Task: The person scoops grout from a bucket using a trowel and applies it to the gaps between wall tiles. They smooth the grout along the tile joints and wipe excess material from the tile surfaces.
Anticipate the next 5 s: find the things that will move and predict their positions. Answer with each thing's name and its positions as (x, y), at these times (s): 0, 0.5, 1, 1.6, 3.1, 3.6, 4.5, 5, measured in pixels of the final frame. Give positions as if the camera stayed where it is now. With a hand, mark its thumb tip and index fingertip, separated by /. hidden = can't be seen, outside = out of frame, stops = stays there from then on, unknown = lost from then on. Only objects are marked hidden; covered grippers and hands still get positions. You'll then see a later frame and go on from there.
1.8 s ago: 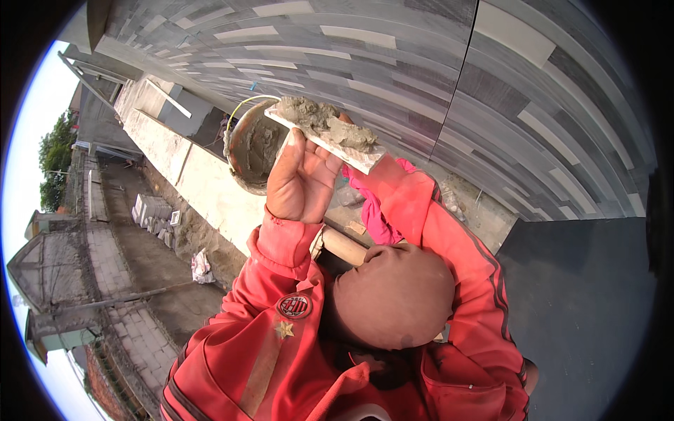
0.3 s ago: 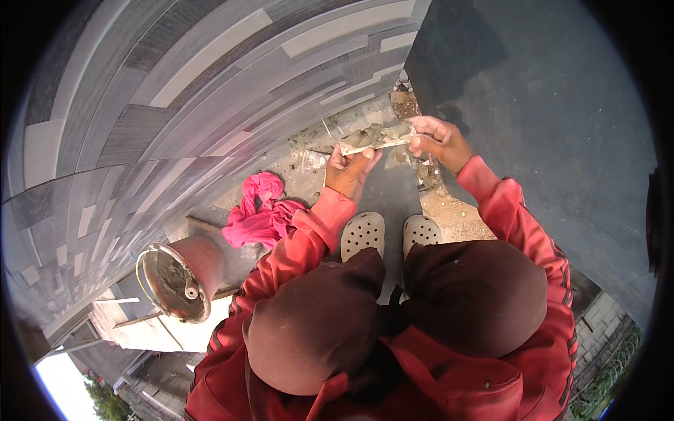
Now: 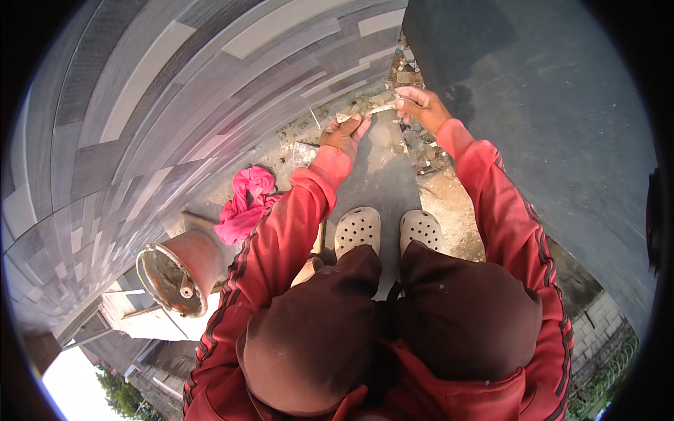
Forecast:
narrow grey tile strip with mortar backing: (369, 107) (363, 96) (360, 90) (352, 88) stops
left hand: (357, 114)/(352, 112) (350, 104)/(350, 106) (337, 101)/(339, 101) (335, 108)/(327, 107) (331, 100)/(321, 105) stops
right hand: (398, 103)/(393, 94) (389, 83)/(388, 87) (386, 84)/(385, 87) (381, 82)/(382, 75) (379, 83)/(385, 77) stops

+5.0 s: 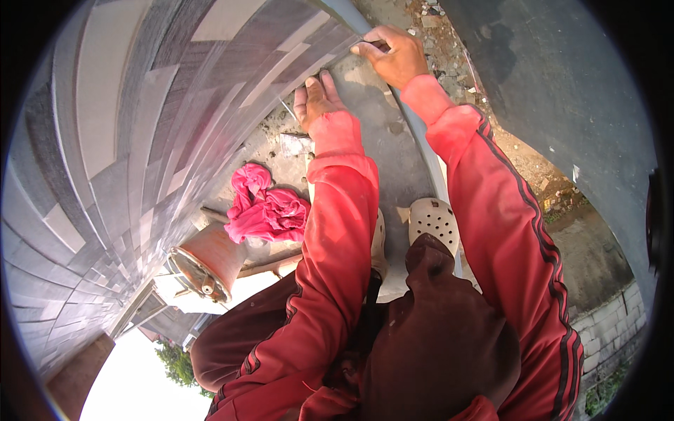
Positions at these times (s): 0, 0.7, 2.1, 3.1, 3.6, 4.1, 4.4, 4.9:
left hand: (310, 82)/(301, 90) (305, 84)/(300, 89) (301, 85)/(296, 89) (298, 86)/(293, 91) (297, 87)/(296, 88) (297, 84)/(292, 87) (303, 86)/(296, 90) (305, 83)/(300, 86)

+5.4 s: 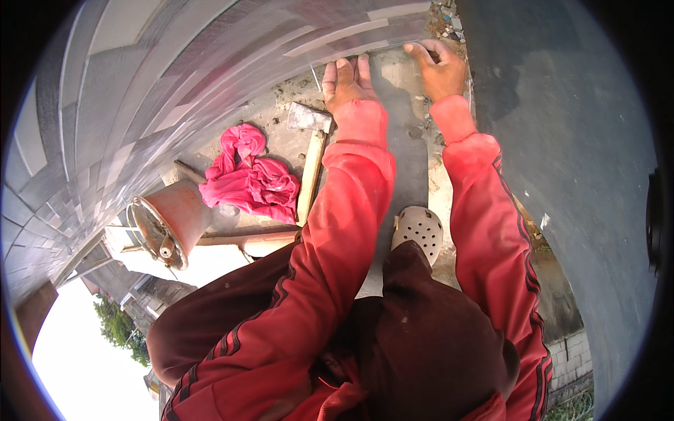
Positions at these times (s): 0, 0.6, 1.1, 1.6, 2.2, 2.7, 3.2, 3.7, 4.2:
left hand: (340, 61)/(332, 62) (349, 65)/(342, 62) (355, 60)/(356, 60) (342, 60)/(343, 60) (338, 60)/(344, 58) (348, 64)/(349, 60) (356, 66)/(348, 59) (366, 70)/(345, 63) (373, 66)/(346, 60)

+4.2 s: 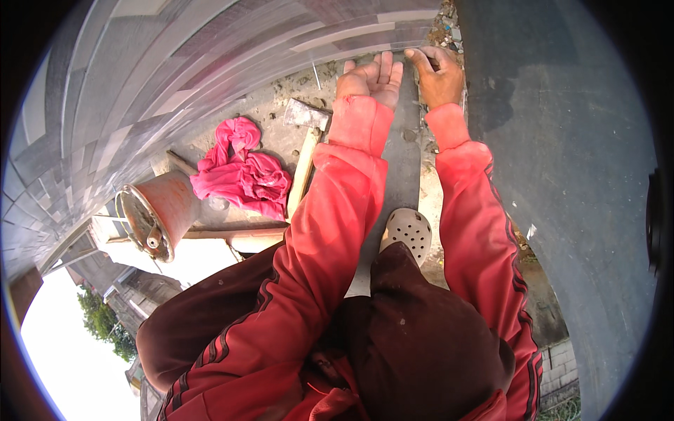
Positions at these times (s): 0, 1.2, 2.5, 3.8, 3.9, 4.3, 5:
left hand: (374, 70)/(347, 61) (358, 71)/(345, 62) (366, 73)/(346, 60) (344, 74)/(359, 63) stops
right hand: (411, 53)/(420, 53) (419, 62)/(416, 55) (416, 53)/(417, 50) (391, 64)/(375, 63) (390, 64)/(374, 64) (382, 64)/(361, 61) (424, 77)/(420, 48)

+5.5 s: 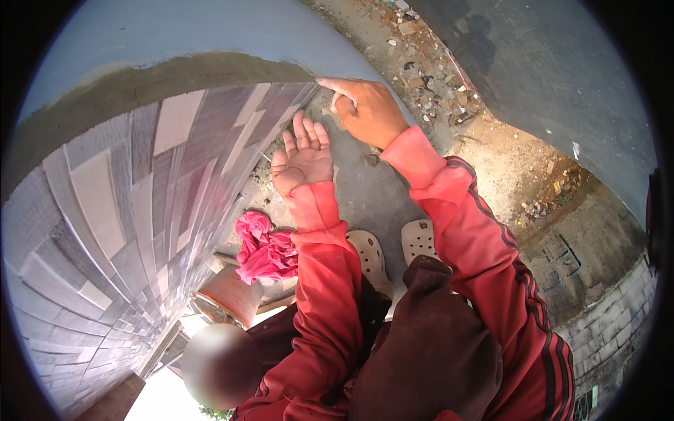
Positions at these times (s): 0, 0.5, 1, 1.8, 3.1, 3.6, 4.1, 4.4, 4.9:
narrow grey tile strip with mortar backing: (294, 108) (295, 107) (292, 109) (296, 108) (295, 107) (287, 113) (285, 115) stops
right hand: (345, 101)/(328, 82) (341, 96)/(321, 84) (328, 115)/(323, 91) (321, 119)/(326, 95) (325, 115)/(316, 91) (325, 96)/(304, 69) (271, 118)/(219, 70) (280, 113)/(227, 72) (309, 68)/(270, 45)

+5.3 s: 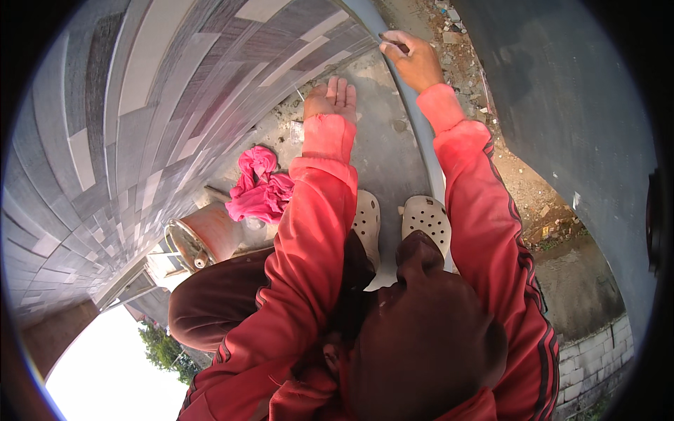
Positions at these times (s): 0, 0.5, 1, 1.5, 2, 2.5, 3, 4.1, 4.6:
narrow grey tile strip with mortar backing: (339, 65) (337, 62) (338, 62) (338, 63) (337, 63) (338, 63) (337, 62) (340, 63) (352, 60)
left hand: (320, 84)/(322, 80) (317, 78)/(311, 76) (316, 78)/(309, 78) (315, 79)/(308, 80) (313, 79)/(308, 80) (313, 79)/(308, 80) (313, 78)/(309, 79) (322, 85)/(312, 84) (127, 252)/(139, 200)

